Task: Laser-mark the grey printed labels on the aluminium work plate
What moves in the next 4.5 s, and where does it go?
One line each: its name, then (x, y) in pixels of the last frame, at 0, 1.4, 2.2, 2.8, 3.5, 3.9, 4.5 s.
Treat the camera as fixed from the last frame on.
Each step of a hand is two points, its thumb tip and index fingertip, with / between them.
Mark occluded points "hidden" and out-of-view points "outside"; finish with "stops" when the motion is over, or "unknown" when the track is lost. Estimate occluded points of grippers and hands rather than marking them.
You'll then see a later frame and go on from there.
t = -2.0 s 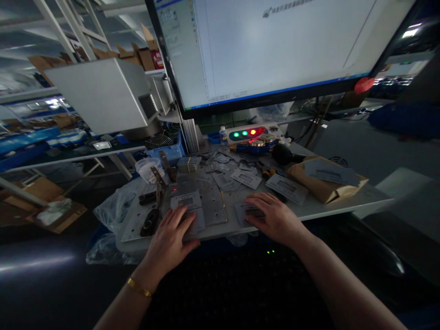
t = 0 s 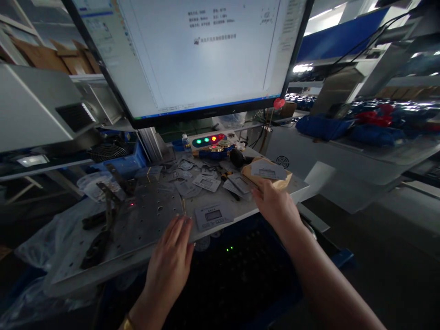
left hand: (189, 238)/(191, 217) (139, 214)/(141, 203) (144, 215)/(146, 205) stops
right hand: (253, 190)/(255, 181) (202, 251)/(196, 248) (150, 320)/(143, 306) outside/(124, 311) outside/(135, 308) (145, 327)/(141, 293) outside/(138, 306)

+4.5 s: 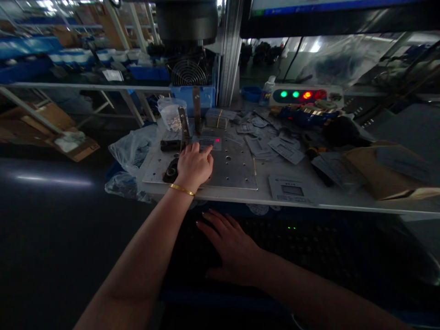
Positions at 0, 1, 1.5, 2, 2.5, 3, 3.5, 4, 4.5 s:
grey printed label: (210, 144) (210, 144) (210, 144) (210, 144) (210, 144) (210, 144) (210, 144) (210, 148) (222, 181)
left hand: (209, 154)/(211, 147) (207, 152)/(210, 144) (207, 152)/(210, 144) (207, 152)/(210, 144) (207, 152)/(210, 145) (206, 152)/(209, 145) (207, 152)/(210, 144) (210, 161)/(214, 154) (214, 188)/(216, 162)
right hand: (209, 282)/(197, 224) (188, 258)/(191, 236) (186, 262)/(191, 236) (185, 263)/(192, 237) (187, 261)/(192, 237) (186, 261)/(193, 238) (186, 259)/(193, 237) (201, 231)/(204, 223) (241, 187)/(235, 182)

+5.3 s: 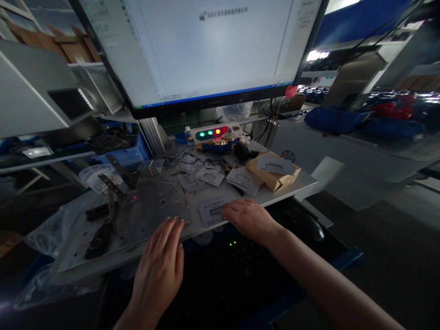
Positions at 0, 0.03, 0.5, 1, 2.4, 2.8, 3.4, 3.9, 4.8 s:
grey printed label: (217, 212) (217, 212) (215, 210) (149, 216) (140, 201) (142, 200) (143, 195) stops
left hand: (178, 243)/(183, 222) (177, 244)/(183, 222) (157, 241)/(158, 214) (163, 244)/(165, 224) (143, 215)/(147, 202) stops
right hand: (227, 217)/(225, 215) (227, 219)/(225, 216) (210, 204)/(205, 201) (169, 277)/(160, 272) unknown

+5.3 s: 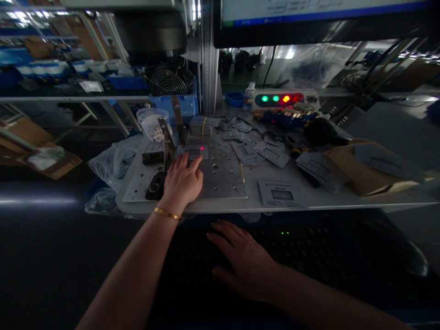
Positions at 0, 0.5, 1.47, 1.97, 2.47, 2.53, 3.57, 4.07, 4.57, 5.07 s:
grey printed label: (323, 171) (323, 171) (323, 171) (323, 171) (323, 171) (323, 171) (330, 159) (317, 164) (312, 167) (332, 167)
grey printed label: (194, 152) (194, 152) (194, 152) (194, 152) (194, 152) (194, 152) (194, 152) (194, 152) (190, 150) (205, 191)
right hand: (217, 270)/(207, 236) (214, 298)/(201, 240) (269, 207)/(265, 198) (291, 193)/(294, 193) (312, 181)/(307, 180) (315, 180)/(309, 177) (354, 174)/(343, 164) (345, 179)/(328, 166) (342, 186)/(327, 170) (391, 179)/(381, 163)

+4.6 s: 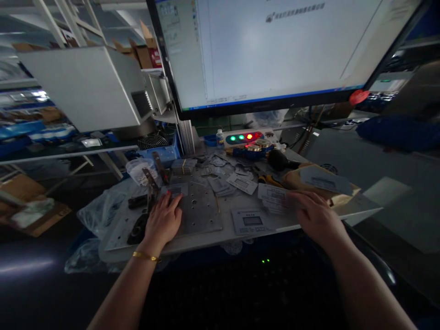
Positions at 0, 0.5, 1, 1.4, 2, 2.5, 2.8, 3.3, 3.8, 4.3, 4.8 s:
grey printed label: (175, 192) (184, 230) (281, 197) stops
grey printed label: (252, 221) (252, 221) (254, 217) (252, 217) (179, 196) (178, 191) stops
left hand: (177, 208)/(181, 196) (190, 244)/(199, 235) (261, 228)/(268, 214) (254, 234)/(263, 229) (182, 209)/(182, 204) (180, 206)/(177, 197) (181, 206)/(179, 198) (179, 205)/(177, 196) stops
right hand: (301, 209)/(288, 196) (323, 200)/(313, 188) (323, 200)/(311, 190) (324, 201)/(310, 191) (296, 210)/(286, 204) (256, 231)/(245, 229) (209, 280)/(195, 275) (157, 312)/(157, 288) (188, 310)/(179, 287) (191, 323)/(181, 281) outside/(174, 291)

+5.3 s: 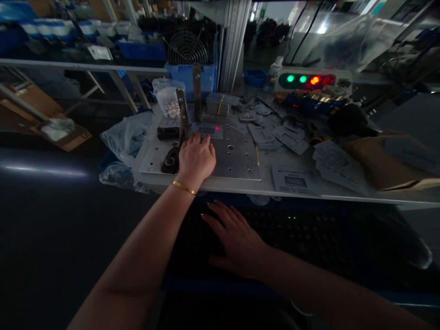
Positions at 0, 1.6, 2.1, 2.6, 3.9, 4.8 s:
grey printed label: (210, 131) (210, 131) (210, 131) (210, 131) (209, 175) hidden
left hand: (211, 144)/(210, 137) (216, 134)/(211, 130) (214, 136)/(209, 129) (207, 140)/(207, 133) (222, 189)/(227, 164) (261, 181)/(287, 149)

